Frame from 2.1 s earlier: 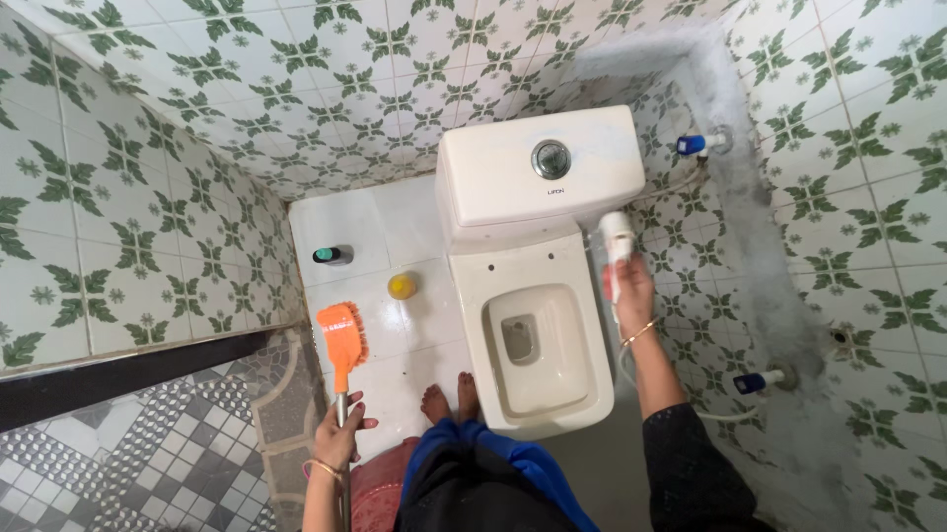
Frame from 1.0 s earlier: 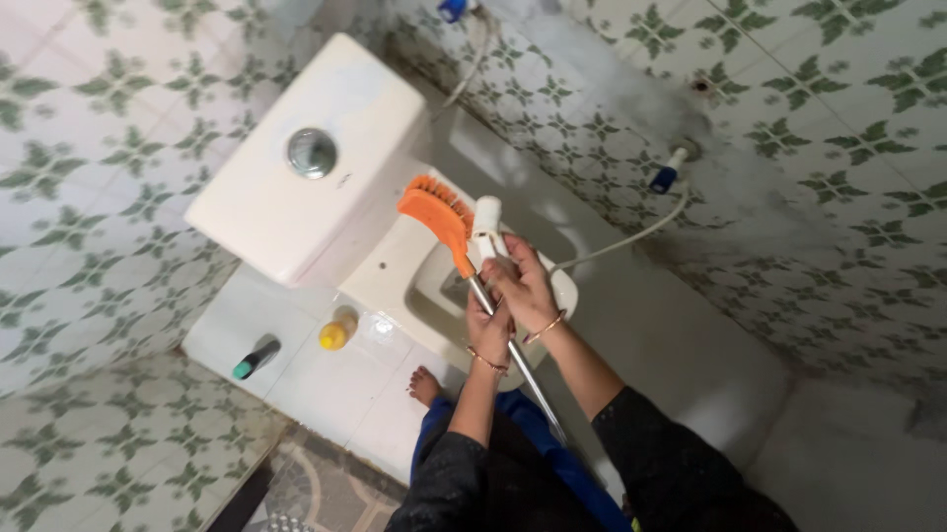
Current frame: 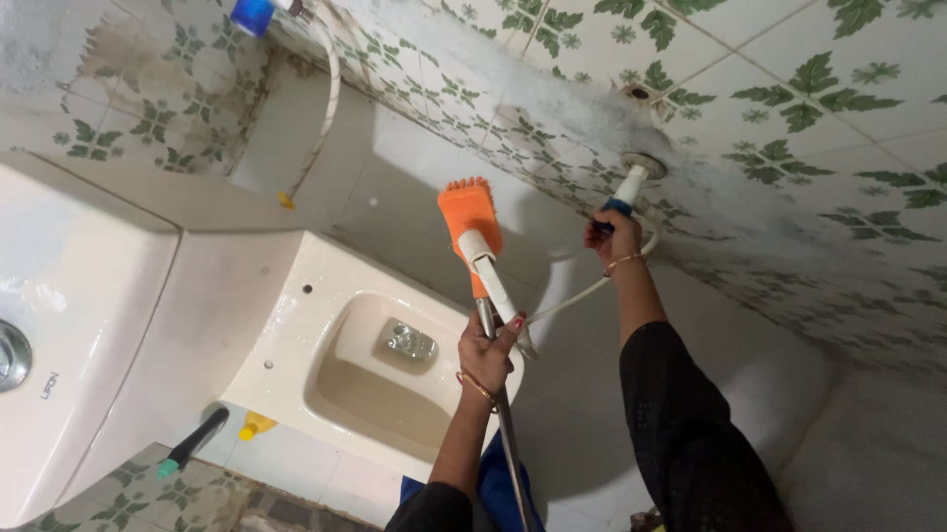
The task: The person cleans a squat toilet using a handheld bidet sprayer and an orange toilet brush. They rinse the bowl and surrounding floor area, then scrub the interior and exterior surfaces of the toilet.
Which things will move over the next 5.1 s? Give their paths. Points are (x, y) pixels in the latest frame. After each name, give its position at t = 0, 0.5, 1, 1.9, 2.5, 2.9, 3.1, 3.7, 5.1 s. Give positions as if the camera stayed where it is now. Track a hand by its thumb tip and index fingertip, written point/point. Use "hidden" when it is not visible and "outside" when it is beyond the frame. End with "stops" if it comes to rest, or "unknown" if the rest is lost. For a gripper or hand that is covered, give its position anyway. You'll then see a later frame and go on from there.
orange toilet brush with metal handle: (479, 290) (447, 314) (239, 511) outside (384, 387) (426, 329) (430, 327) (424, 321) outside
white handheld bidet sprayer: (487, 273) (451, 301) (297, 388) (170, 436) (397, 369) (441, 311) (441, 304) (431, 302) (213, 409)
blue tap knob: (613, 214) (589, 217) (589, 217) (589, 217) (589, 217) (590, 232) (592, 229) (579, 225) (418, 450)
left hand: (519, 317)/(508, 310) (490, 348)/(480, 328) outside/(272, 503) outside (425, 426)/(423, 407) (465, 361)/(463, 353) (468, 353)/(466, 346) (465, 348)/(463, 344) outside
right hand: (598, 207)/(597, 215) (471, 342)/(467, 297) (306, 421)/(299, 382) (181, 472)/(197, 425) (501, 342)/(485, 318) (589, 226)/(575, 232) (579, 221)/(576, 227) (597, 209)/(579, 221) (226, 427)/(232, 411)

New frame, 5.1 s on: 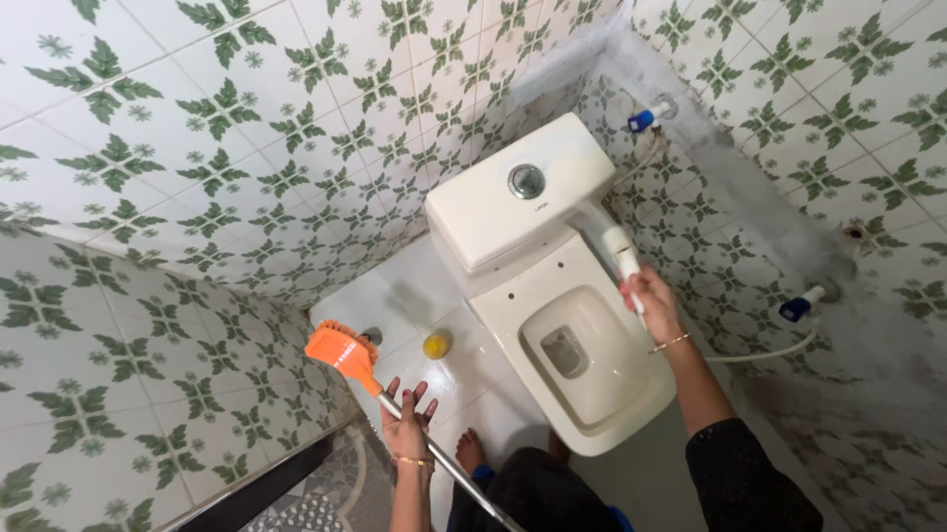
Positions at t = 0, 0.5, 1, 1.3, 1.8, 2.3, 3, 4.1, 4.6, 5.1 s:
orange toilet brush with metal handle: (373, 387) (421, 361) (438, 368) (445, 366) (445, 371) (444, 371) (440, 371) (434, 378) (430, 379) (424, 386)
white handheld bidet sprayer: (626, 265) (618, 273) (616, 285) (622, 280) (592, 307) (581, 322) (595, 311) (562, 314) (553, 328) (540, 361)
left hand: (407, 393)/(398, 382) (452, 369)/(447, 359) (472, 374)/(464, 364) (477, 375)/(470, 364) (476, 377)/(469, 366) (477, 380)/(467, 367) (474, 380)/(463, 368) (467, 386)/(458, 373) (463, 387)/(455, 375) (456, 394)/(450, 382)
right hand: (633, 275)/(624, 275) (622, 297)/(615, 290) (627, 305)/(621, 296) (628, 305)/(620, 286) (603, 330)/(599, 304) (591, 341)/(588, 308) (600, 331)/(598, 298) (570, 336)/(568, 300) (562, 351)/(557, 316) (544, 385)/(543, 346)

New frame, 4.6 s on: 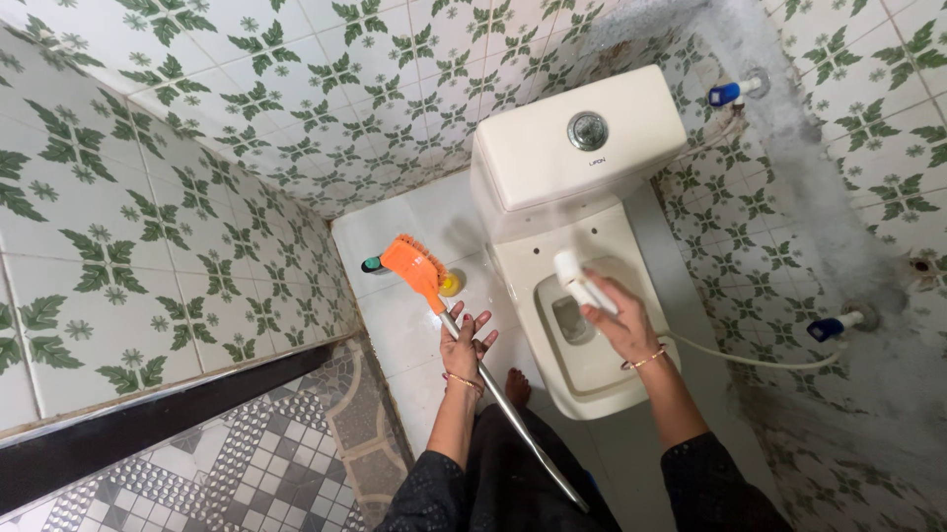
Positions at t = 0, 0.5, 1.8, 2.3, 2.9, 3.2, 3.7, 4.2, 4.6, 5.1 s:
orange toilet brush with metal handle: (436, 304) (429, 309) (477, 331) (507, 339) (513, 345) (512, 345) (515, 343) (499, 347) (458, 342) (457, 306)
white handheld bidet sprayer: (579, 282) (556, 312) (634, 318) (659, 323) (673, 327) (665, 323) (660, 325) (654, 334) (591, 340) (546, 354)
left hand: (468, 320)/(463, 306) (459, 325)/(455, 311) (506, 349)/(500, 337) (537, 356)/(526, 342) (544, 364)/(534, 349) (541, 366)/(531, 351) (544, 365)/(532, 349) (530, 367)/(516, 354) (484, 351)/(474, 347) (482, 319)/(464, 317)
right hand: (583, 308)/(585, 271) (554, 337)/(562, 298) (624, 338)/(646, 305) (662, 342)/(674, 310) (667, 346)/(681, 317) (661, 341)/(674, 313) (656, 342)/(668, 315) (652, 353)/(662, 323) (584, 359)/(599, 327) (545, 371)/(554, 344)

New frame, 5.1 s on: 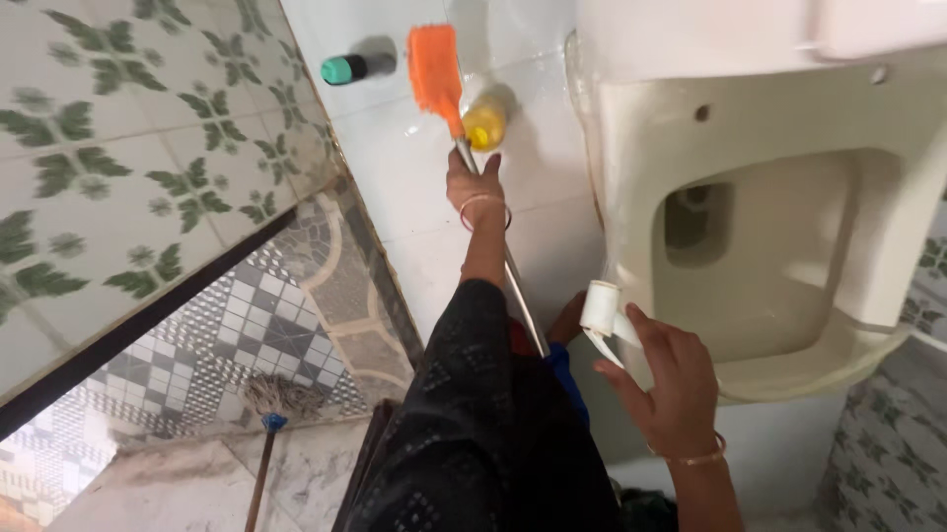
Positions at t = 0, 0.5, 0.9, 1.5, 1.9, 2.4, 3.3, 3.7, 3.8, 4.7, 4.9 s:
orange toilet brush with metal handle: (456, 129) (426, 143) (325, 185) (310, 186) (334, 225) (480, 331) (606, 370) (580, 361) (579, 359) (688, 377) (706, 390)
white handheld bidet sprayer: (611, 325) (607, 331) (610, 331) (627, 333) (655, 344) (785, 410) (898, 427) (909, 425) (914, 441) outside (936, 507)
yellow cleaner bottle: (484, 124) (453, 142) (362, 169) (343, 170) (347, 159) stops
left hand: (498, 161)/(467, 151) (466, 161)/(436, 159) (374, 191)/(349, 197) (340, 200)/(317, 192) (372, 246)/(348, 235) (522, 364)/(500, 326) (644, 409)/(619, 363) (619, 396)/(596, 352) (618, 395)/(594, 352) (715, 421)/(697, 378) (727, 436)/(710, 392)
right hand: (599, 362)/(635, 307) (596, 370)/(625, 317) (602, 373)/(628, 320) (610, 374)/(647, 321) (638, 390)/(680, 337) (750, 447)/(824, 396) (872, 450)/(921, 417) (885, 449)/(924, 414) (892, 462)/(930, 432) outside outside/(935, 496)

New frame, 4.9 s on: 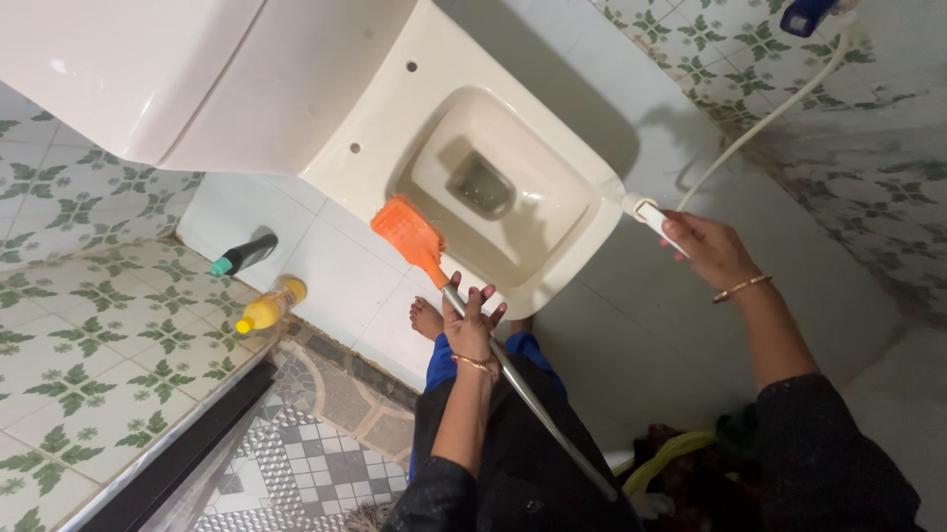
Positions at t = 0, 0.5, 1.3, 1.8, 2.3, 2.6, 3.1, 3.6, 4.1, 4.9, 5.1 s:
orange toilet brush with metal handle: (440, 278) (418, 305) (394, 347) (362, 372) (351, 379) (346, 386) (342, 381) (338, 380) (361, 377) (350, 362) (350, 364)
white handheld bidet sprayer: (656, 220) (652, 256) (590, 345) (510, 380) (481, 378) (460, 370) (421, 349) (378, 339) (338, 318) (330, 283) (346, 287)
left hand: (474, 292)/(460, 277) (455, 314)/(437, 301) (428, 350)/(415, 340) (394, 370)/(380, 364) (379, 375)/(369, 369) (372, 380)/(362, 374) (371, 375)/(359, 369) (363, 373)/(355, 367) (384, 369)/(377, 365) (367, 356)/(360, 350) (368, 359)/(361, 354)
right hand: (669, 219)/(666, 213) (672, 263)/(667, 249) (602, 362)/(599, 332) (520, 401)/(520, 363) (489, 400)/(489, 360) (468, 395)/(468, 352) (428, 375)/(432, 332) (382, 363)/(385, 322) (348, 343)/(348, 303) (335, 300)/(331, 264) (347, 304)/(348, 268)

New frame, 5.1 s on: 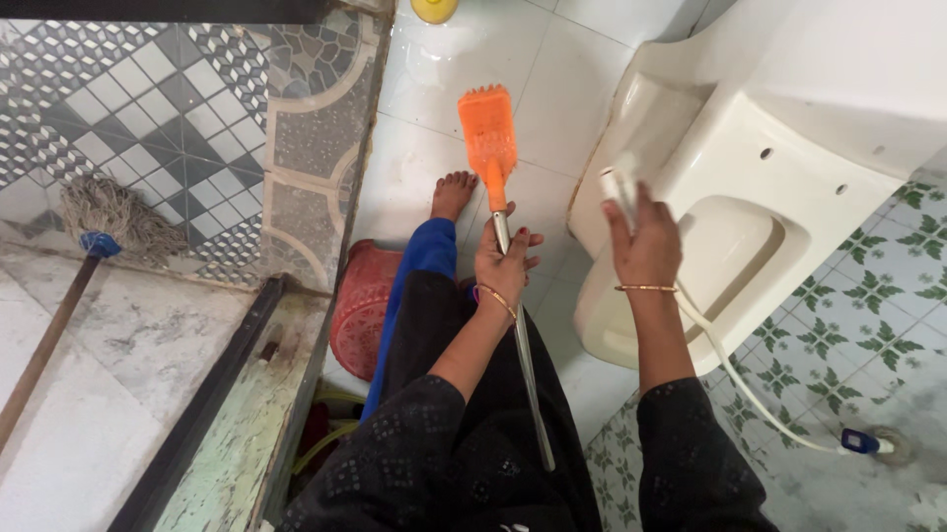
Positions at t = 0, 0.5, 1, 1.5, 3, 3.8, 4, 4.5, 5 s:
orange toilet brush with metal handle: (497, 199) (496, 199) (496, 198) (499, 199) (518, 179) (607, 159) (670, 165) (710, 177) (717, 168)
white handheld bidet sprayer: (621, 191) (619, 196) (621, 198) (597, 246) (551, 304) (608, 305) (676, 306) (713, 284) (672, 227)
left hand: (524, 231)/(512, 208) (523, 227)/(511, 204) (524, 227)/(512, 204) (527, 228)/(515, 205) (530, 219)/(527, 191) (604, 202)/(603, 175) (659, 208)/(658, 179) (689, 213)/(692, 183) (693, 196)/(696, 162)
right hand: (607, 203)/(642, 183) (600, 207)/(638, 197) (598, 208)/(640, 195) (578, 253)/(613, 246) (534, 313)/(561, 308) (612, 321)/(603, 310) (688, 323)/(665, 298) (734, 303)/(705, 273) (680, 241)/(648, 229)

